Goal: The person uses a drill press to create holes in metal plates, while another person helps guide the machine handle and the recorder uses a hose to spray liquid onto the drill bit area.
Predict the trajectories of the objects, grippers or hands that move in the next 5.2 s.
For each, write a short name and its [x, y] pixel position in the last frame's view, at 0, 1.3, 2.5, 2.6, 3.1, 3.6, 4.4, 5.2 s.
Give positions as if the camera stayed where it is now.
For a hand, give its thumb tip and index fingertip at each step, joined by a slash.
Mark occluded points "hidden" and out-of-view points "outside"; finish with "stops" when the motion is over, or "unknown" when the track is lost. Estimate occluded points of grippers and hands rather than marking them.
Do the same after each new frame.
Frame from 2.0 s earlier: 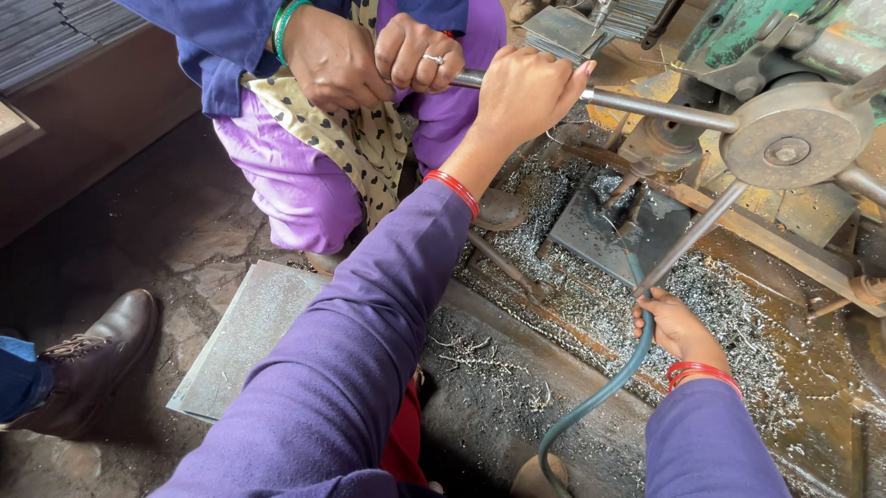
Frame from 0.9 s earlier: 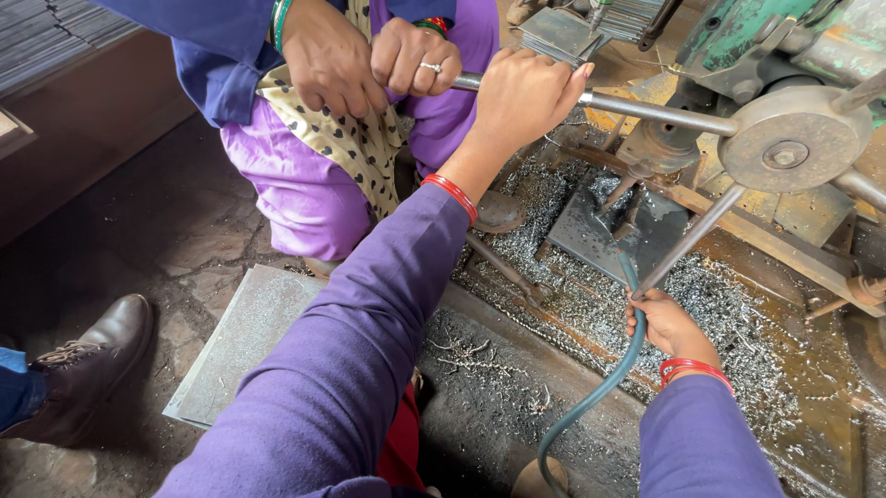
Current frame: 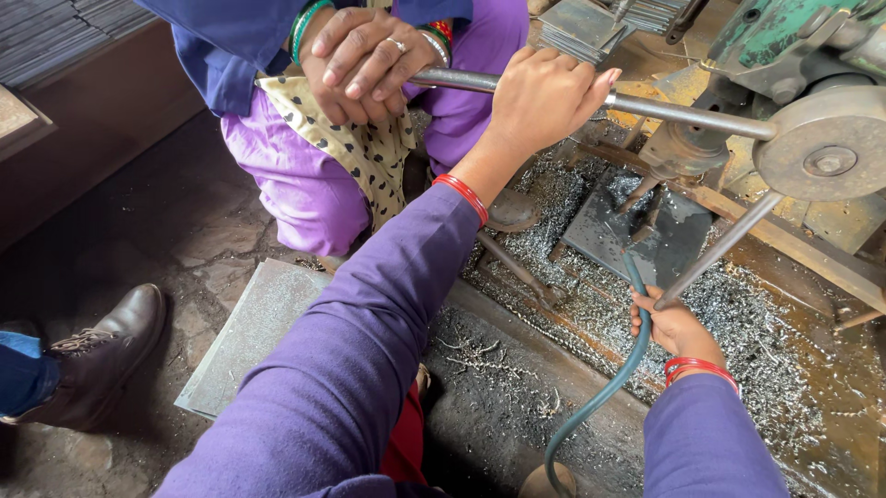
left hand: [613, 76]/[579, 90] [613, 74]/[566, 97] [617, 78]/[566, 105] [616, 80]/[566, 105] [614, 80]/[565, 106] [614, 76]/[574, 76] [586, 113]/[566, 100] [591, 110]/[576, 93]
right hand: [631, 295]/[626, 293] [640, 296]/[637, 296] [646, 299]/[643, 301] [646, 298]/[643, 300] [651, 299]/[647, 299] [654, 298]/[649, 298] [652, 293]/[649, 297] [647, 295]/[642, 297]

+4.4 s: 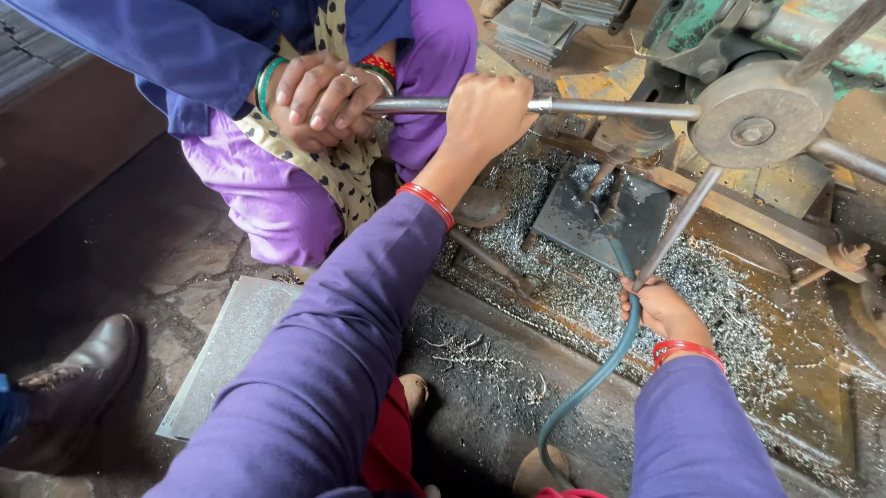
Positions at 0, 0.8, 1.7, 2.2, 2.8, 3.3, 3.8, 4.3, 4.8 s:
steel drill press feed handle: [588, 107] [596, 105] [595, 104] [595, 106] [594, 109] [597, 109] [603, 114] [594, 116] [599, 121]
blue-green coolant hose: [612, 361] [608, 364] [610, 367] [609, 367] [591, 376] [564, 356] [562, 358] [573, 353] [571, 347]
left hand: [535, 112]/[514, 101] [539, 109]/[522, 94] [536, 103]/[520, 98] [535, 104]/[519, 100] [535, 107]/[520, 102] [536, 110]/[523, 104] [542, 114]/[530, 107] [534, 113]/[521, 110] [535, 124]/[535, 107]
right hand: [622, 278]/[620, 282] [618, 281]/[614, 283] [619, 283]/[618, 287] [619, 284]/[618, 288] [595, 301]/[590, 303] [578, 280]/[583, 278] [574, 281]/[582, 280] [577, 273]/[583, 280] [578, 265]/[583, 274]

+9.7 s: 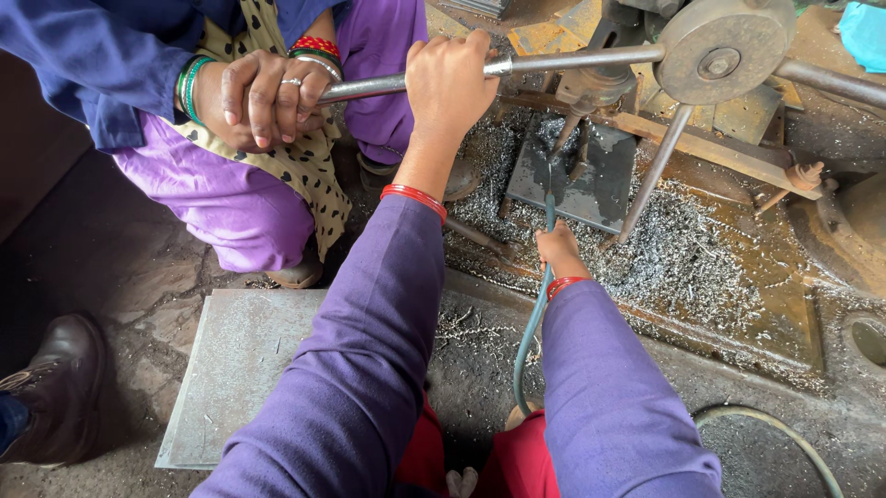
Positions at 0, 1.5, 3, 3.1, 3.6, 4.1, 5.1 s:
steel drill press feed handle: [551, 61] [548, 61] [534, 69] [536, 68] [532, 72] [536, 75] [537, 82]
blue-green coolant hose: [533, 322] [523, 323] [560, 311] [561, 311] [568, 222] [573, 223] [568, 232]
left hand: [485, 68]/[479, 59] [487, 59]/[479, 53] [482, 76]/[471, 75] [484, 75]/[472, 77] [484, 86]/[475, 83] [487, 90]/[478, 85] [487, 94]/[475, 90]
right hand: [537, 230]/[546, 234] [532, 229]/[542, 228] [552, 234]/[562, 237] [555, 235]/[564, 238] [551, 234]/[566, 240] [556, 236]/[572, 239] [550, 241]/[561, 251]

